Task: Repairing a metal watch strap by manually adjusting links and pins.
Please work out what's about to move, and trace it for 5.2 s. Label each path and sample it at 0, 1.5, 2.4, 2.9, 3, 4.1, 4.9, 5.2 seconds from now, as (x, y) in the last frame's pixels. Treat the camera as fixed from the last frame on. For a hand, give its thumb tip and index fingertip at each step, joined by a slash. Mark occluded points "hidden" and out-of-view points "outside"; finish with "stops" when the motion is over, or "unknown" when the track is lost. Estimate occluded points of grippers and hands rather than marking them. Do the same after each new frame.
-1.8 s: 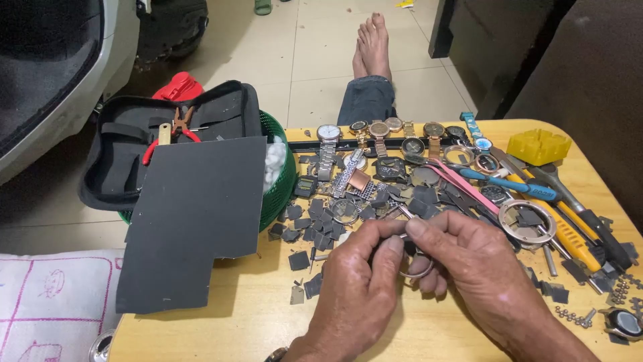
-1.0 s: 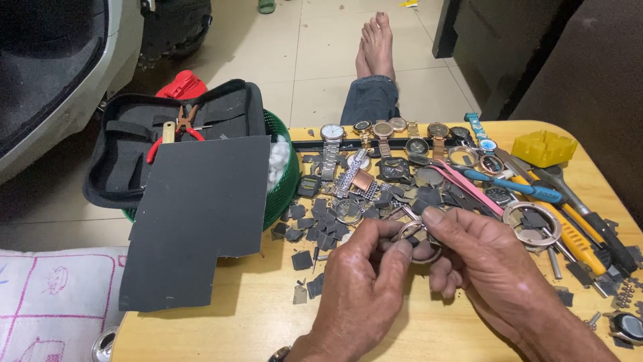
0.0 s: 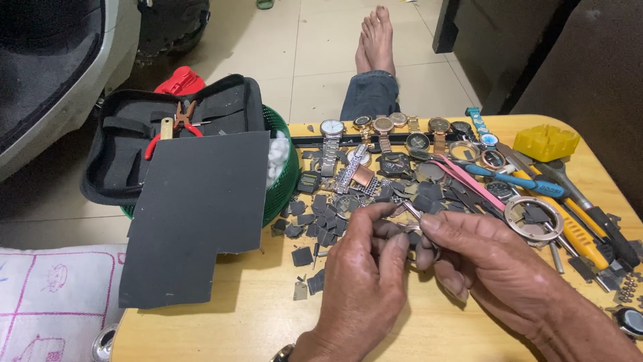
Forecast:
ring-shaped metal watch case: (421, 242) (424, 248) (423, 248) (419, 232) (422, 237) (406, 227) (412, 239) (409, 234)
left hand: (403, 244)/(396, 211) (399, 241)/(388, 197) (402, 240)/(393, 203) (407, 239)/(409, 224) (407, 240)/(409, 233) (391, 231)/(391, 206) (393, 231)/(402, 232) (391, 229)/(401, 229)
right hand: (436, 221)/(420, 237) (425, 219)/(401, 238) (429, 215)/(417, 242) (441, 219)/(426, 231) (434, 214)/(422, 235) (434, 223)/(416, 224) (432, 225)/(427, 223) (435, 225)/(424, 220)

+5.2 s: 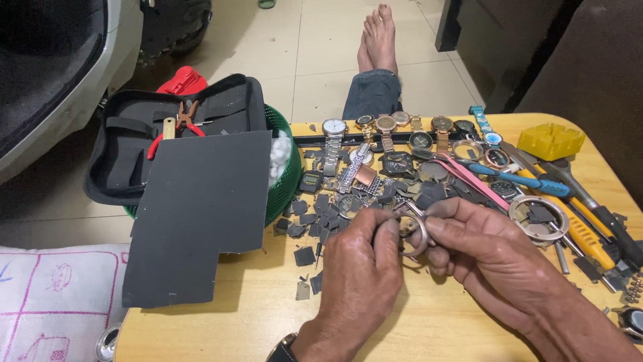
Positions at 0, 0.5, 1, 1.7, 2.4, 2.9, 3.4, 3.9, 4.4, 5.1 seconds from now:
ring-shaped metal watch case: (411, 232) (408, 232) (415, 240) (413, 237) (418, 246) (416, 239) (412, 231) (407, 224) (407, 228) (404, 231)
left hand: (393, 227)/(403, 227) (393, 226)/(403, 223) (398, 232)/(406, 215) (396, 234)/(395, 214) (404, 235)/(407, 237) (400, 231)/(404, 221) (399, 228)/(403, 225) (389, 227)/(392, 225) (393, 223)/(387, 203) (390, 235)/(401, 218)
right hand: (437, 223)/(427, 219) (437, 235)/(420, 212) (440, 224)/(420, 208) (433, 232)/(415, 220) (428, 228)/(417, 233) (435, 235)/(417, 218) (443, 222)/(425, 210) (429, 237)/(415, 214) (438, 235)/(421, 208) (429, 233)/(420, 226)

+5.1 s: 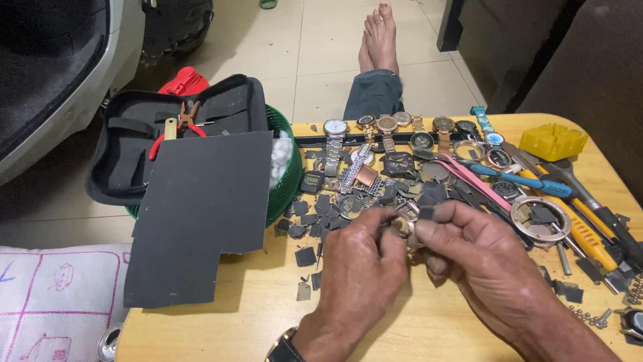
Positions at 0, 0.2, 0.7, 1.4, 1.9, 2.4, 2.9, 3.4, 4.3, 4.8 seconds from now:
ring-shaped metal watch case: (405, 231) (413, 234) (410, 233) (414, 236) (428, 218) (423, 225) (419, 216) (417, 213) stops
small dark sandpaper piece: (426, 213) (433, 213) (428, 224) (424, 222) (440, 200) (425, 214) (433, 210) (425, 213) (438, 210) (420, 222)
left hand: (390, 235)/(402, 219) (398, 229)/(403, 236) (389, 231)/(399, 210) (396, 232)/(409, 212) (411, 229)/(419, 223) (412, 231)/(417, 240) (412, 232)/(419, 241) (414, 226)/(413, 249) (416, 232)/(421, 237) (407, 224)/(415, 240)
right hand: (430, 233)/(420, 226) (453, 210)/(433, 214) (443, 226)/(431, 227) (438, 223)/(424, 204) (460, 201)/(449, 191) (435, 224)/(427, 209) (436, 223)/(439, 203) (433, 223)/(424, 203) (448, 220)/(440, 199) (428, 231)/(427, 213)

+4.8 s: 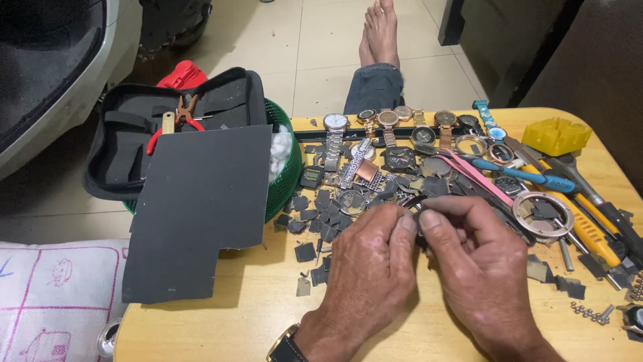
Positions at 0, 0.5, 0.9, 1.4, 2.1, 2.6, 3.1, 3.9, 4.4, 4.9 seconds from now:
ring-shaped metal watch case: (416, 208) (421, 207) (415, 210) (425, 219) (419, 213) (419, 217) (418, 212) (411, 207) (419, 212) (416, 217)
small dark sandpaper piece: (420, 219) (440, 207) (426, 212) (438, 206) (429, 210) (424, 204) (425, 195) (411, 206) (421, 198) (413, 204)
left hand: (407, 222)/(415, 238) (410, 223)/(417, 238) (407, 234)/(411, 252) (418, 244)/(425, 259) (415, 240)/(422, 254) (411, 232)/(417, 254) (406, 227)/(412, 252) (410, 225)/(416, 251) (424, 232)/(422, 258) (416, 232)/(419, 256)
right hand: (428, 229)/(427, 210) (447, 216)/(448, 199) (436, 222)/(427, 208) (444, 215)/(437, 199) (438, 220)/(431, 207) (435, 212)/(429, 198) (437, 203)/(424, 193) (423, 218)/(416, 198) (434, 202)/(424, 189) (427, 212)/(422, 193)

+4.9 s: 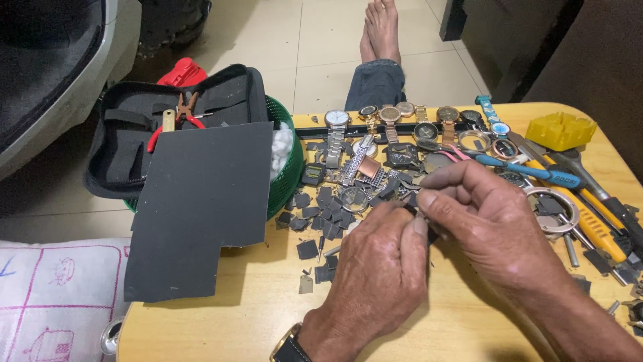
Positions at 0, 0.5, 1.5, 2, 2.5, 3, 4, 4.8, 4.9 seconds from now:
ring-shaped metal watch case: (418, 211) (414, 209) (419, 198) (427, 196) (429, 195) (435, 199) (422, 196) stops
small dark sandpaper piece: (415, 198) (416, 194) (423, 186) (429, 180) (437, 179) (432, 182) (423, 188) (425, 176) (422, 173)
left hand: (417, 226)/(421, 250) (416, 225)/(430, 233) (411, 218)/(422, 205) (421, 218)/(427, 218) (423, 223)/(431, 213) (428, 232)/(441, 215) (415, 213)/(408, 226) (415, 206)/(411, 217) (419, 210)/(412, 217)
right hand: (429, 206)/(424, 187) (431, 198)/(418, 188) (434, 191)/(419, 174) (445, 185)/(428, 169) (449, 185)/(431, 167) (453, 178)/(438, 169) (438, 193)/(428, 178) (439, 179)/(428, 167) (433, 176)/(423, 167)

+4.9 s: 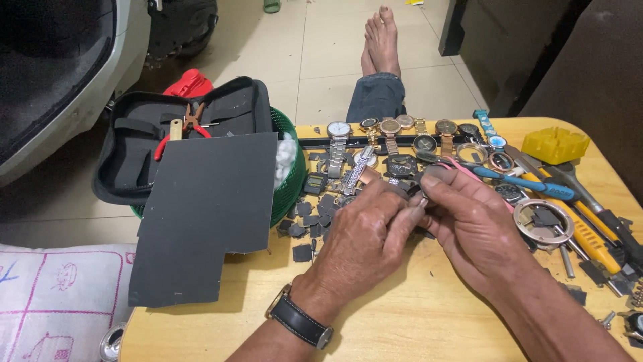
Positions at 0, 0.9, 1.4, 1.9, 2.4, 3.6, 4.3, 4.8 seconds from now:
left hand: (418, 216)/(412, 223) (412, 212)/(412, 220) (411, 207)/(410, 217) (413, 206)/(408, 212) (417, 216)/(407, 227) (360, 208)/(368, 207) (417, 210)/(417, 210) (420, 222)/(423, 215)
right hand: (432, 183)/(422, 175) (434, 184)/(424, 173) (430, 187)/(418, 173) (432, 182)/(418, 165) (426, 182)/(418, 176) (445, 174)/(432, 159) (437, 179)/(426, 169) (444, 174)/(427, 157)

